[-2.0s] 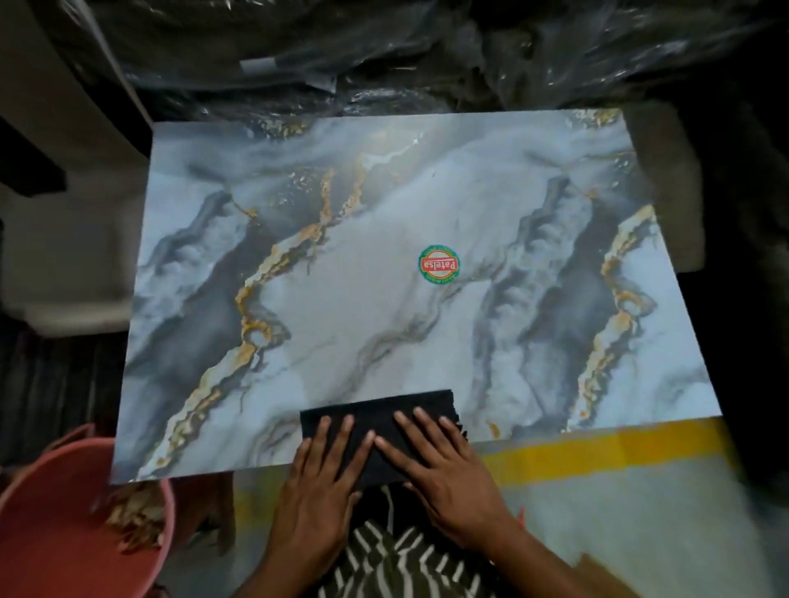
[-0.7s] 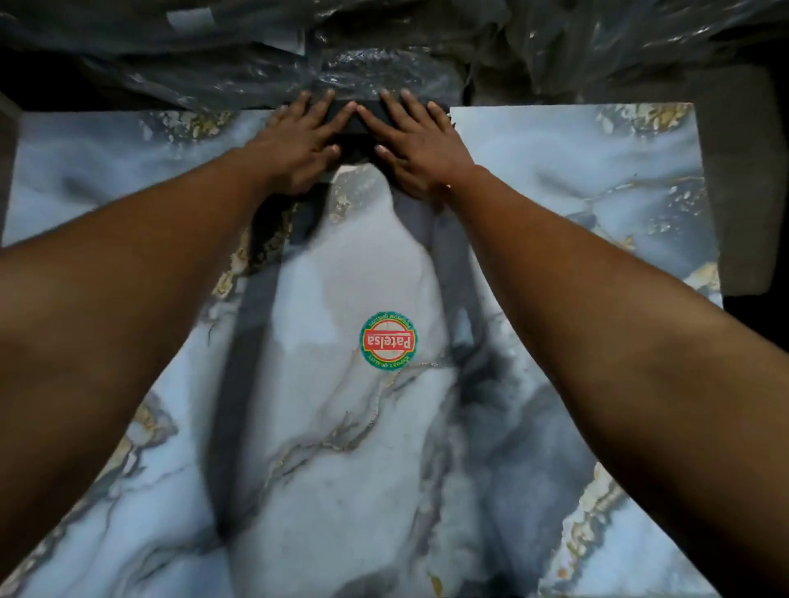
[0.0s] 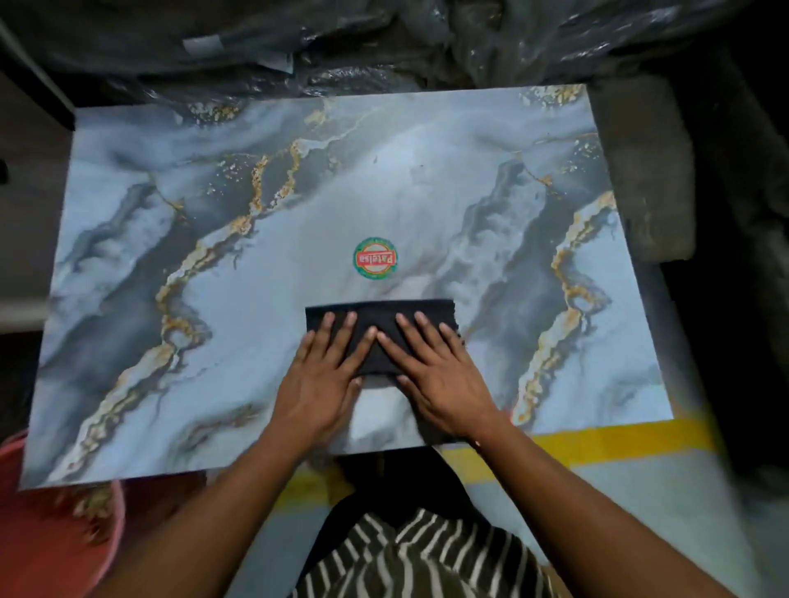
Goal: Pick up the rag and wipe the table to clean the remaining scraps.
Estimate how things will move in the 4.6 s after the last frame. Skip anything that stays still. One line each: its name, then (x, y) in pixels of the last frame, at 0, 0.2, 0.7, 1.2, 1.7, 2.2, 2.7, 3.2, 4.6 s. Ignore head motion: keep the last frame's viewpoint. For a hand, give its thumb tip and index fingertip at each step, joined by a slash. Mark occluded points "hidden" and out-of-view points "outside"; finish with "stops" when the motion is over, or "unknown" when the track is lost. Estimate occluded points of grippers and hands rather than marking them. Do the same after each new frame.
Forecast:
black folded rag: (381, 335) (386, 421) (386, 414) (403, 229) (409, 104) (416, 120) (435, 281) (448, 420) (449, 97)
left hand: (356, 379)/(364, 331) (359, 470)/(370, 413) (359, 459)/(370, 405) (385, 266)/(389, 228) (393, 137)/(396, 105) (397, 154)/(403, 119) (412, 319)/(418, 279) (421, 467)/(429, 412) (434, 125)/(438, 96)
right hand: (400, 374)/(387, 332) (411, 459)/(394, 416) (411, 450)/(396, 409) (422, 262)/(408, 229) (425, 130)/(411, 103) (431, 149)/(419, 119) (455, 315)/(442, 276) (474, 458)/(458, 415) (464, 121)/(451, 93)

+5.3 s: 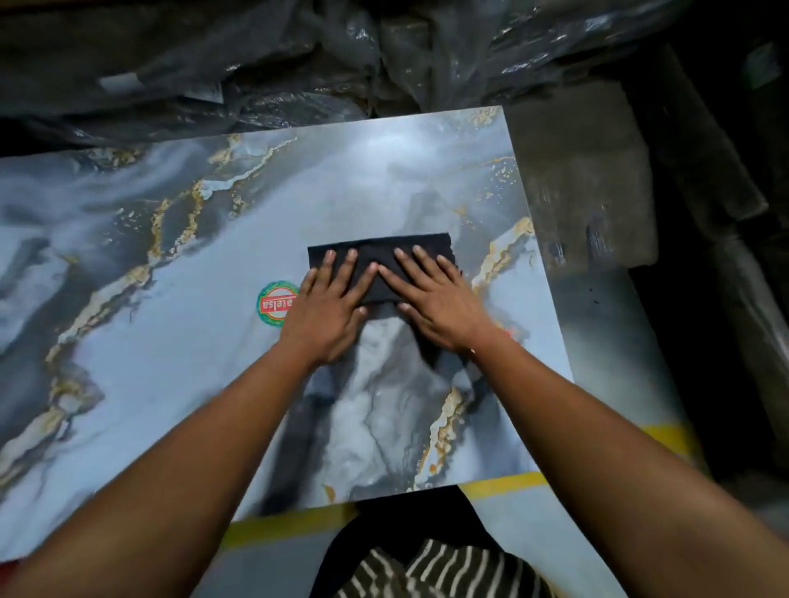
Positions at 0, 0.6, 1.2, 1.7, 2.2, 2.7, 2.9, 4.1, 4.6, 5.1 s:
black folded rag: (380, 268) (416, 476) (428, 323) (427, 153) (426, 123) (455, 315) (472, 411) (488, 237) (467, 111) (480, 163)
left hand: (361, 308)/(366, 268) (390, 530)/(400, 467) (407, 358)/(415, 310) (406, 184)/(414, 151) (409, 157)/(415, 123) (431, 356)/(438, 310) (444, 458)/(454, 401) (471, 269)/(476, 230) (455, 135)/(457, 104) (463, 196)/(470, 160)
right hand: (403, 303)/(387, 267) (445, 517)/(429, 470) (449, 353)/(435, 314) (444, 182)/(431, 150) (441, 146)/(428, 121) (477, 346)/(464, 307) (496, 446)/(482, 402) (511, 262)/(496, 228) (482, 129)/(470, 104) (498, 190)/(487, 158)

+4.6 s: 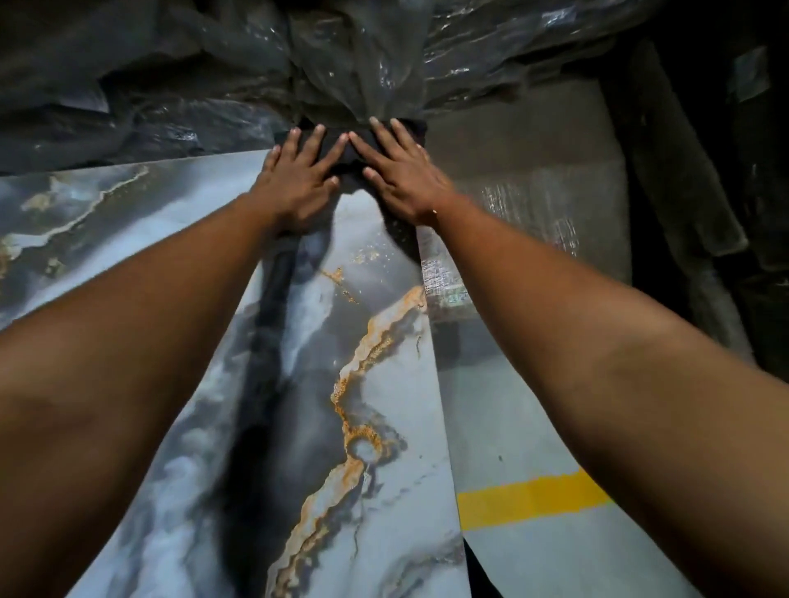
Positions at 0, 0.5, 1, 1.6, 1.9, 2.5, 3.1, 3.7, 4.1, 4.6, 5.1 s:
black folded rag: (351, 147) (360, 218) (391, 512) outside (342, 528) (289, 192) (275, 229) outside outside outside outside
left hand: (336, 178)/(341, 136) (341, 258)/(350, 212) (360, 565)/(374, 497) outside (309, 583)/(325, 514) (271, 236)/(275, 191) (259, 271)/(262, 226) outside outside outside outside
right hand: (368, 171)/(357, 136) (381, 253)/(370, 211) (417, 563)/(405, 505) outside (368, 581)/(353, 522) (309, 228)/(294, 188) (296, 264)/(280, 223) outside outside outside outside

